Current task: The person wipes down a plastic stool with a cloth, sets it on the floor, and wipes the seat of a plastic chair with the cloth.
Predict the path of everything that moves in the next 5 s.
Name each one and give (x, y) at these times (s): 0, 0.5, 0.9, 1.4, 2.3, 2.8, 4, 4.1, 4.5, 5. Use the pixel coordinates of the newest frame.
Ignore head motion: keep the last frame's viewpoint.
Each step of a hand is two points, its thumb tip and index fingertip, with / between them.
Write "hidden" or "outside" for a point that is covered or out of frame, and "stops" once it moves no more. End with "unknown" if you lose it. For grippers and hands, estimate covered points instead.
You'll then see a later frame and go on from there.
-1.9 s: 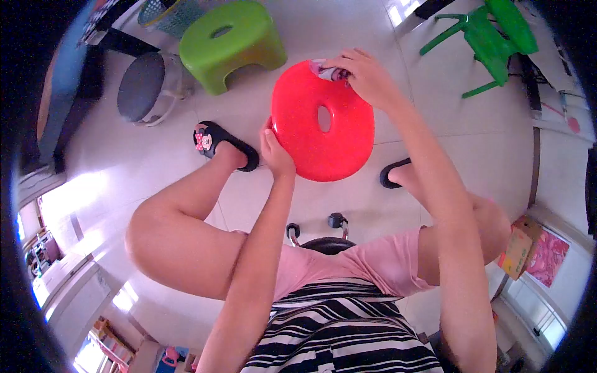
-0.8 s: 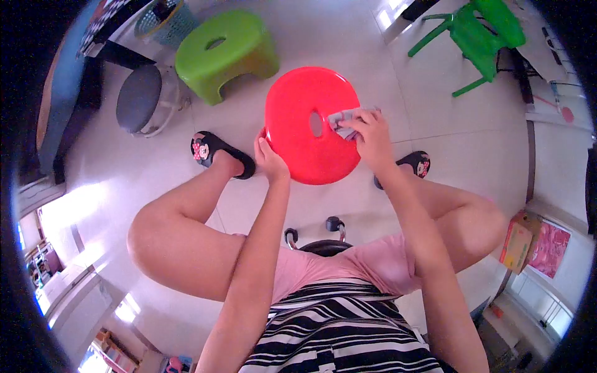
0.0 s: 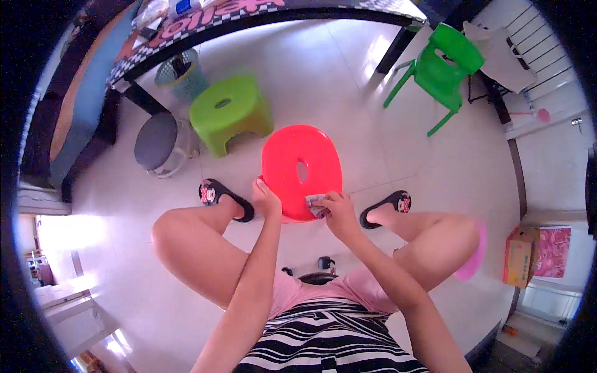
red plastic stool: (302, 173) (302, 173) (302, 173) (302, 173) (302, 173) (302, 173) (299, 173) (297, 174) (297, 175) (305, 156)
gray and pink cloth: (317, 204) (332, 178) (317, 168) (295, 188) (270, 187) (305, 196) (351, 181) (353, 180) (359, 183) (363, 152)
left hand: (260, 180)/(262, 178) (294, 153)/(295, 147) (309, 155)/(309, 153) (295, 178)/(290, 175) (266, 177)/(269, 177) (308, 191)/(297, 187) (313, 157)/(307, 161) (306, 150)/(309, 156) (299, 145)/(305, 152) (281, 125)/(299, 136)
right hand: (330, 214)/(317, 203) (336, 174)/(333, 162) (324, 162)/(321, 155) (313, 181)/(313, 167) (319, 199)/(337, 181) (308, 199)/(324, 175) (352, 179)/(350, 177) (355, 177)/(352, 174) (362, 173)/(357, 176) (359, 142)/(359, 146)

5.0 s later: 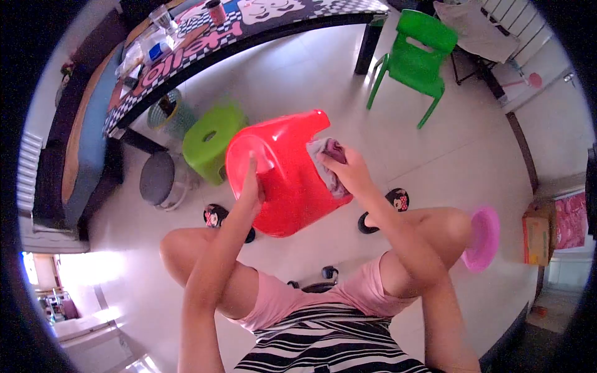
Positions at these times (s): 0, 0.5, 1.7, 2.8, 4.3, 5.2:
red plastic stool: (282, 175) (291, 155) (289, 152) (287, 160) (294, 171) (287, 164)
gray and pink cloth: (329, 164) (332, 128) (306, 152) (317, 163) (320, 143) (300, 166)
left hand: (250, 152)/(275, 157) (252, 150)/(282, 144) (254, 152)/(285, 150) (259, 156)/(284, 157) (253, 167)/(277, 166) (251, 168)/(275, 168)
right hand: (322, 155)/(326, 158) (320, 120)/(328, 122) (305, 164)/(309, 144) (307, 163)/(317, 158) (317, 148)/(324, 139) (301, 179)/(306, 157)

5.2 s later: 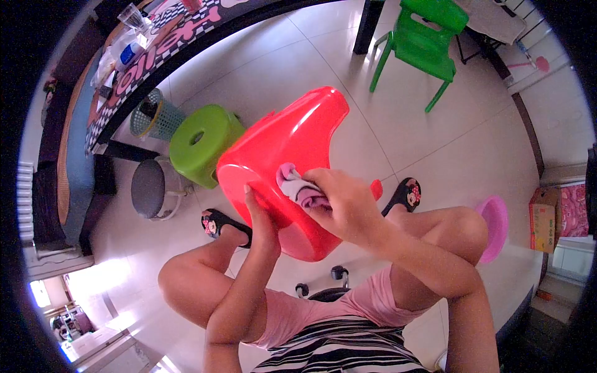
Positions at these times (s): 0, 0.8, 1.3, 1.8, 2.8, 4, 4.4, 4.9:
red plastic stool: (285, 173) (290, 201) (290, 192) (287, 185) (278, 178) (283, 184) (283, 183) (275, 161)
gray and pink cloth: (302, 190) (355, 128) (311, 157) (281, 195) (341, 134) (354, 131) (364, 127) (342, 123)
left hand: (243, 186)/(271, 177) (239, 210)/(269, 205) (239, 209)/(268, 201) (240, 205)/(263, 197) (253, 209)/(263, 200) (262, 206)/(267, 205) (270, 208)/(271, 214) (267, 181)/(269, 181)
right hand: (304, 206)/(309, 178) (345, 127)/(359, 121) (309, 167)/(317, 149) (289, 209)/(291, 183) (330, 137)/(344, 128) (346, 127)/(356, 127) (355, 119)/(366, 122) (329, 120)/(340, 113)

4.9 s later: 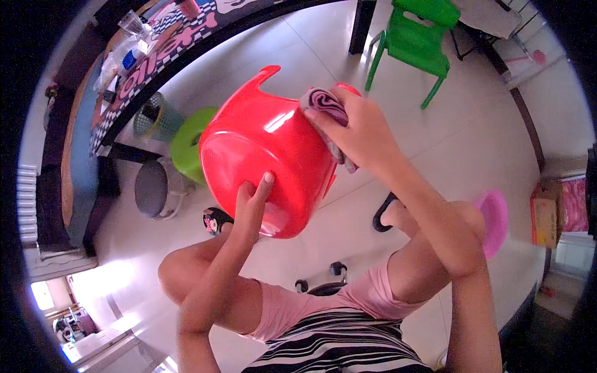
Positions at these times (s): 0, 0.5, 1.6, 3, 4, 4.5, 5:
red plastic stool: (269, 157) (279, 156) (271, 159) (268, 163) (271, 163) (272, 166) (259, 165)
gray and pink cloth: (326, 117) (304, 124) (347, 109) (360, 108) (272, 184) (292, 154) (321, 130)
left hand: (261, 175)/(264, 176) (261, 174)/(269, 173) (257, 186)/(260, 188) (235, 188)/(253, 180) (227, 172)/(258, 166) (229, 171)/(262, 165) (230, 182)/(253, 175)
right hand: (311, 113)/(324, 107) (297, 123)/(307, 115) (339, 106)/(350, 104) (348, 103)/(361, 106) (278, 203)/(280, 176) (293, 168)/(300, 145) (313, 130)/(325, 122)

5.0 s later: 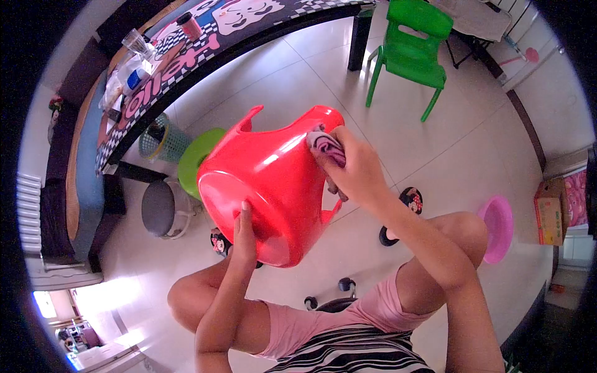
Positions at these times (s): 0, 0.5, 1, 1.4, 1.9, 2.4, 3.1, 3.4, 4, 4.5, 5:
red plastic stool: (267, 186) (269, 180) (282, 187) (282, 174) (274, 164) (275, 172) (269, 166) (271, 164) (272, 171) (266, 169) (263, 165)
gray and pink cloth: (326, 152) (302, 183) (327, 156) (322, 164) (317, 168) (336, 148) (294, 182) (278, 210) (319, 157) (299, 187) (303, 185)
left hand: (240, 203)/(261, 196) (248, 208)/(260, 217) (287, 226)/(271, 224) (288, 226)/(276, 216) (272, 209)/(269, 194) (256, 205)/(263, 198) (265, 207)/(259, 195) (265, 207)/(261, 195) (264, 205)/(259, 200) (267, 208)/(256, 201) (267, 212)/(253, 201)
right hand: (319, 152)/(330, 144) (299, 190)/(303, 166) (308, 136)/(305, 141) (306, 147)/(302, 146) (306, 150)/(301, 147) (319, 141)/(335, 128) (297, 199)/(299, 169) (293, 230)/(287, 205) (315, 163)/(323, 143) (298, 207)/(304, 179) (303, 203)/(307, 171)

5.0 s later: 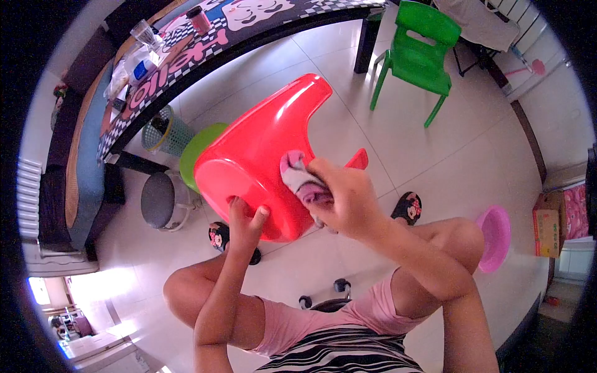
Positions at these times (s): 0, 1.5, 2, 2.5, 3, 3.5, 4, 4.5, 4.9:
red plastic stool: (265, 161) (269, 171) (271, 172) (277, 177) (272, 171) (278, 179) (276, 173) (274, 173) (281, 181)
gray and pink cloth: (304, 182) (322, 154) (305, 176) (326, 148) (303, 173) (339, 151) (310, 170) (303, 171) (337, 141)
left hand: (267, 208)/(253, 197) (278, 217)/(259, 201) (288, 221)/(260, 204) (280, 217)/(261, 205) (286, 222)/(266, 202) stops
right hand: (303, 200)/(309, 169) (312, 165)/(320, 134) (302, 191)/(309, 170) (319, 154)/(330, 136) (296, 186)/(309, 162) (328, 146)/(342, 137) (305, 179)/(313, 160) (296, 181)/(307, 153) (328, 137)/(342, 130)

